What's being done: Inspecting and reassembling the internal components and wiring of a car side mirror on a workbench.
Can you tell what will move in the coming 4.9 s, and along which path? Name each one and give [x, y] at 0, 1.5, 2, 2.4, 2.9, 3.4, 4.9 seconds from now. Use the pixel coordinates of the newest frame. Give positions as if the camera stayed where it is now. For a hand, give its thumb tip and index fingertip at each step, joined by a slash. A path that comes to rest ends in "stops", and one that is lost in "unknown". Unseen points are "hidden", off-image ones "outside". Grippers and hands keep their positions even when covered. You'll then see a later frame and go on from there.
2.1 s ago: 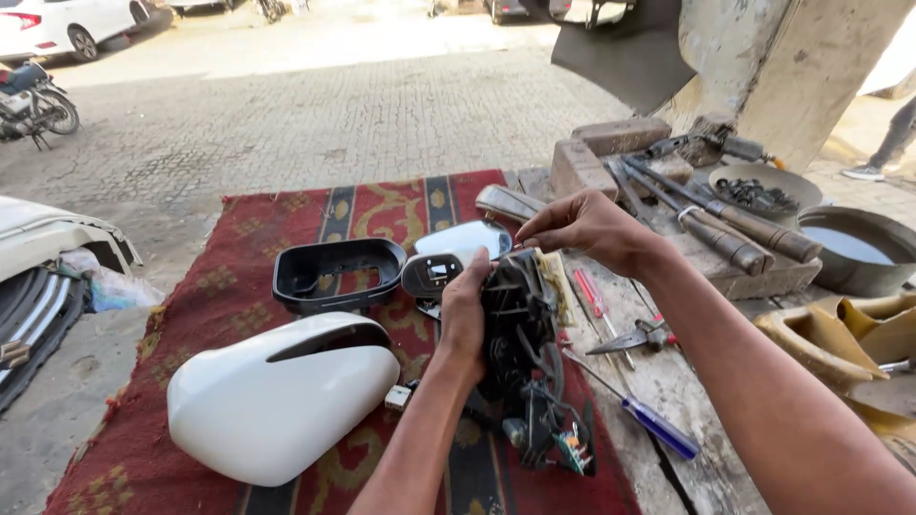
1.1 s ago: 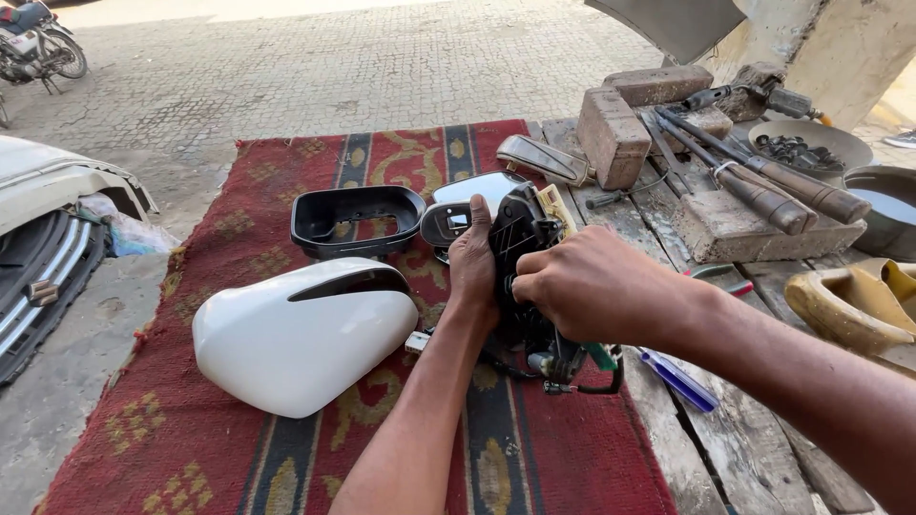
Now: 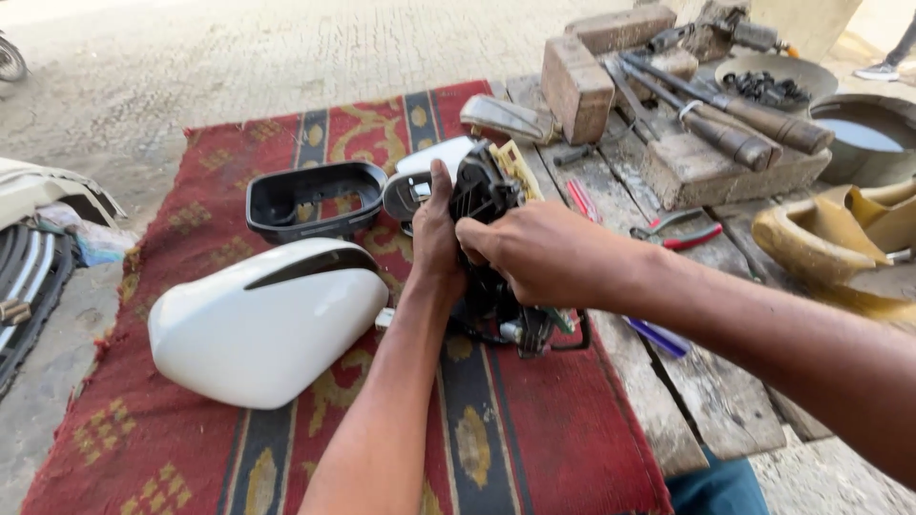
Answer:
black side mirror mechanism with wiring: [494, 250] [493, 250] [492, 260] [498, 259] [499, 260] [498, 259] [498, 269]
red-handled needle-nose pliers: [664, 233] [626, 226] [604, 121] [542, 234] [519, 259] [514, 267] [560, 264]
left hand: [441, 170]/[480, 201] [438, 157]/[474, 200] [430, 172]/[474, 190] [448, 175]/[494, 184] [447, 176]/[491, 189] [446, 177]/[489, 188] [460, 205]/[478, 197]
right hand: [504, 259]/[469, 237] [658, 236]/[627, 221] [631, 128]/[583, 112] [614, 175]/[538, 213] [570, 228]/[568, 239] [570, 240]/[555, 249] [564, 224]/[583, 244]

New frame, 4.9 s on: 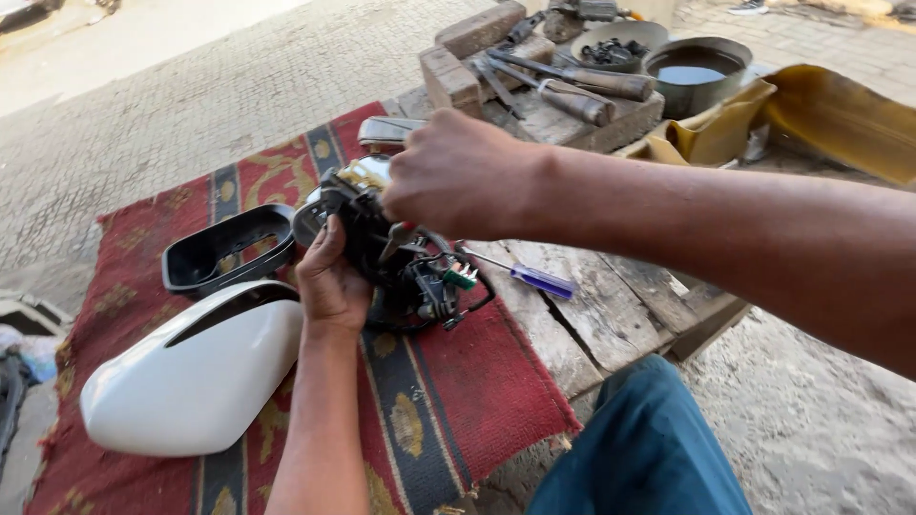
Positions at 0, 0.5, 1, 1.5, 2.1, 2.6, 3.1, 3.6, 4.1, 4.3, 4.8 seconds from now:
black side mirror mechanism with wiring: [389, 257] [400, 294] [387, 267] [386, 264] [383, 278] [381, 277] [382, 261] stops
left hand: [337, 211]/[354, 201] [343, 231]/[348, 220] [341, 222]/[350, 205] [345, 223]/[352, 208] [335, 230]/[345, 213] stops
right hand: [415, 203]/[436, 215] [386, 208]/[403, 242] [386, 206]/[407, 233] [382, 219]/[406, 231] [386, 219]/[403, 239] [388, 229]/[408, 247] [437, 237]/[444, 242] [436, 246]/[448, 254] [442, 274]/[462, 284] [458, 275]/[473, 263] [451, 268]/[458, 264]

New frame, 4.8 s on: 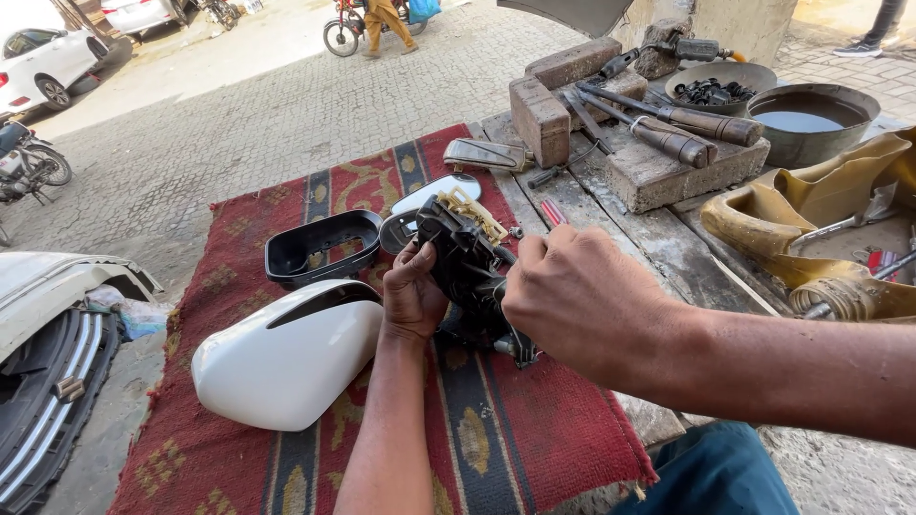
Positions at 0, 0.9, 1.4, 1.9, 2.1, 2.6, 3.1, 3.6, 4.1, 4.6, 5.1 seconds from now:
right hand: [546, 294]/[553, 292] [536, 277]/[550, 302] [533, 283]/[537, 304] [522, 285]/[530, 305] [521, 272]/[529, 290] [519, 278]/[527, 294] stops

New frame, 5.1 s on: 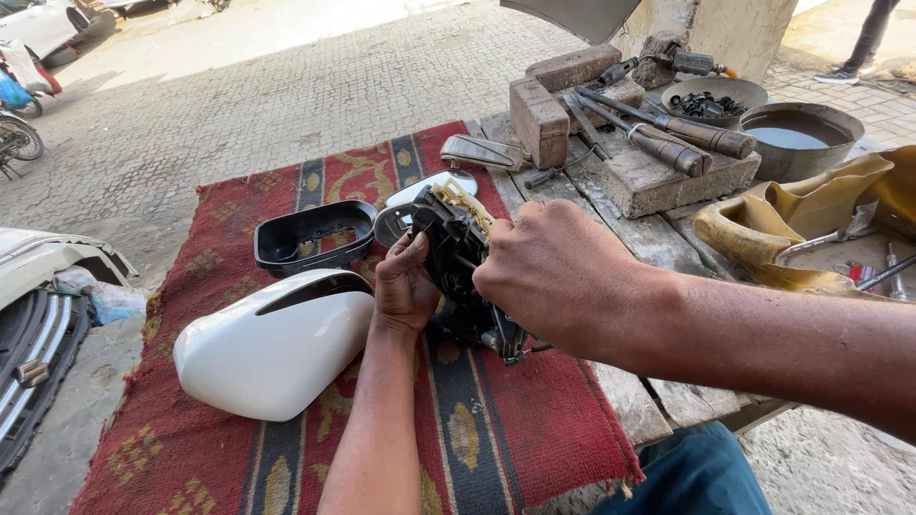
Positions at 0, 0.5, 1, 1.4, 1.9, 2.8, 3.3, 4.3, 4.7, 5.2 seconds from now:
black side mirror mechanism with wiring: [458, 275] [459, 274] [455, 269] [456, 274] [457, 275] [469, 269] [469, 262] [474, 260] [475, 261] [467, 278]
red-handled needle-nose pliers: hidden hidden hidden hidden hidden [550, 95] [532, 194] [539, 203] stops
right hand: [513, 279]/[518, 292] [512, 278]/[520, 293] [505, 278]/[513, 298] [503, 255]/[516, 275] [499, 264]/[511, 281] [560, 122]/[544, 136] [543, 213]/[546, 213] [510, 229]/[515, 227] [516, 179]/[515, 188] [469, 255]/[449, 234]

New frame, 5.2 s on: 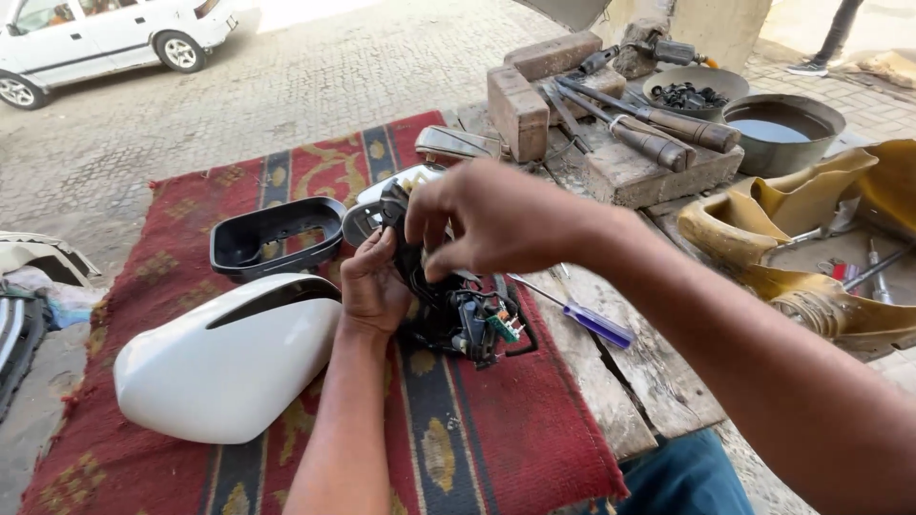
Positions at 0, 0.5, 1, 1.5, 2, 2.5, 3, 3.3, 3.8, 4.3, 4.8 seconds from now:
left hand: [395, 237]/[394, 234] [394, 228]/[409, 217] [393, 230]/[404, 220] [393, 229]/[403, 219] [390, 229]/[401, 221] [387, 231]/[401, 221] [388, 231]/[402, 223] stops
right hand: [432, 273]/[410, 249] [426, 298]/[429, 290] [438, 300]/[430, 302] [437, 300]/[428, 303] [445, 292]/[437, 301] [439, 291]/[437, 292] [440, 289]/[448, 294] [447, 282]/[454, 289] [445, 282]/[446, 295] [446, 276]/[446, 295] [439, 275]/[424, 275]

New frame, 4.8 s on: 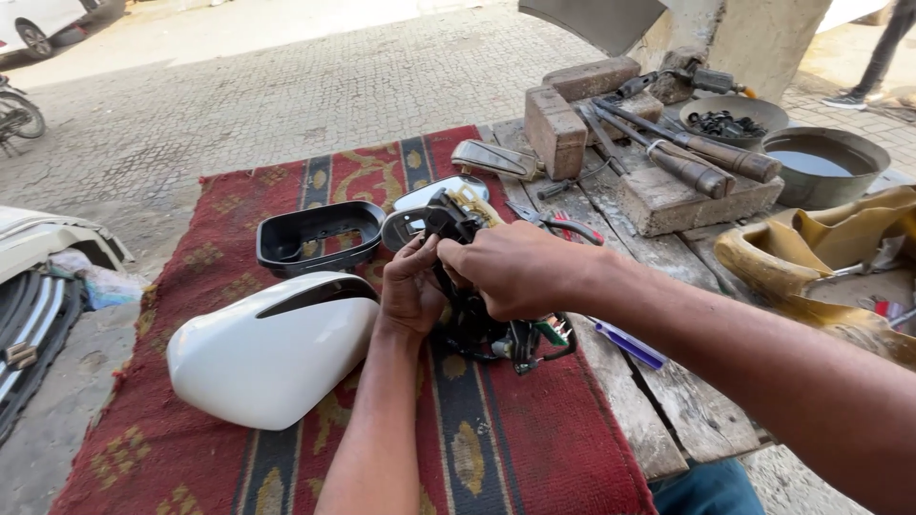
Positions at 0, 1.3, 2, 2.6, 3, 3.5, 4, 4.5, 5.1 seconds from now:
black side mirror mechanism with wiring: [469, 298] [480, 273] [484, 268] [476, 272] [482, 277] [477, 275] stops
left hand: [431, 239]/[441, 232] [433, 230]/[438, 229] [438, 202]/[460, 204] [434, 214]/[455, 210] [433, 222]/[452, 216] [432, 219]/[448, 210] [433, 222]/[447, 211] [429, 217]/[448, 212] [426, 216]/[451, 213]
right hand: [481, 277]/[466, 277] [432, 185]/[430, 188] [434, 173]/[423, 177] [486, 230]/[495, 234] stops

